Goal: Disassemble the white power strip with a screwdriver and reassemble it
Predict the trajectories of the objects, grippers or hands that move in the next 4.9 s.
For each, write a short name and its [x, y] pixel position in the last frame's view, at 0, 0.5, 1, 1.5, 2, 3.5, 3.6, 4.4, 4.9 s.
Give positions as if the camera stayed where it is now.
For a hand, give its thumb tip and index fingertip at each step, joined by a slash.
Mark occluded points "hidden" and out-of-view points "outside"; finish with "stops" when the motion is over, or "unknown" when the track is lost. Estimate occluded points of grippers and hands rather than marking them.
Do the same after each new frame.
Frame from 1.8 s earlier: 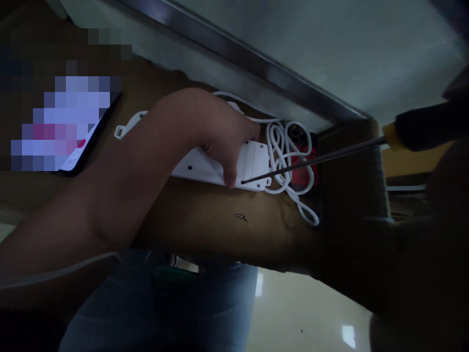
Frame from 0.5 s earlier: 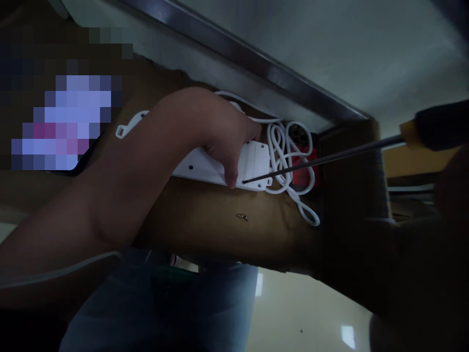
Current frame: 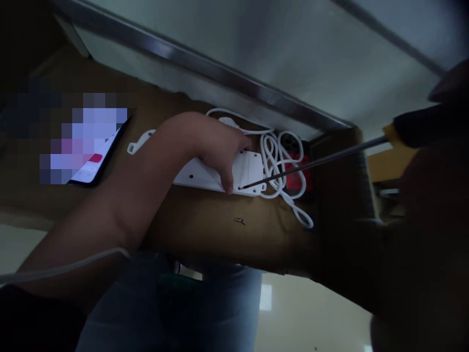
black and yellow screwdriver: hidden outside [448, 76] [465, 66] [420, 78] [322, 53] [327, 61] [327, 54] [336, 52]
small metal screw: [249, 188] [272, 186] [243, 168] hidden hidden hidden hidden hidden hidden
left hand: [225, 191]/[249, 154] [234, 185]/[248, 160] [237, 181]/[239, 173] [242, 171]/[242, 171] [238, 221]/[240, 214] [219, 185]/[221, 154] stops

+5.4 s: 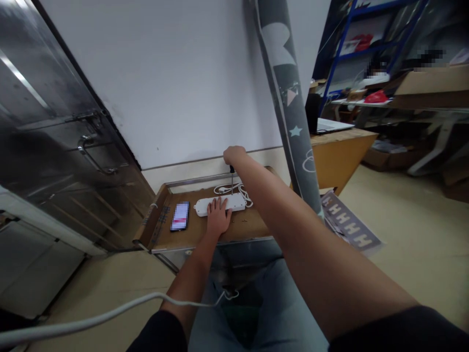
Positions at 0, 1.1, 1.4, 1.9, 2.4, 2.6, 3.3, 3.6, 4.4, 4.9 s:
left hand: [230, 209]/[226, 199] [230, 209]/[226, 199] [230, 209]/[226, 199] [230, 209]/[226, 199] [230, 209]/[226, 199] [230, 209]/[226, 199] [230, 209]/[226, 200] [229, 208]/[226, 199] [233, 188]/[235, 189] [235, 186]/[234, 189]

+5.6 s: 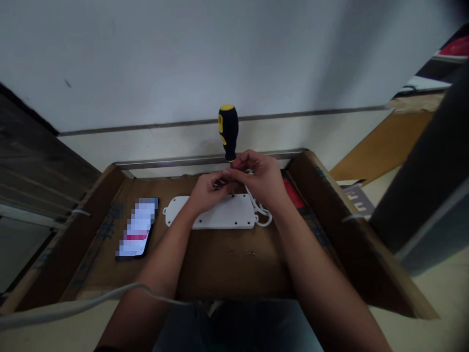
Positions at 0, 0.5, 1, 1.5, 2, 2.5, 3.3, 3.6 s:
black and yellow screwdriver: [230, 154] [228, 152] [232, 152] [233, 152] [238, 147] [232, 153] [237, 150] [236, 150]

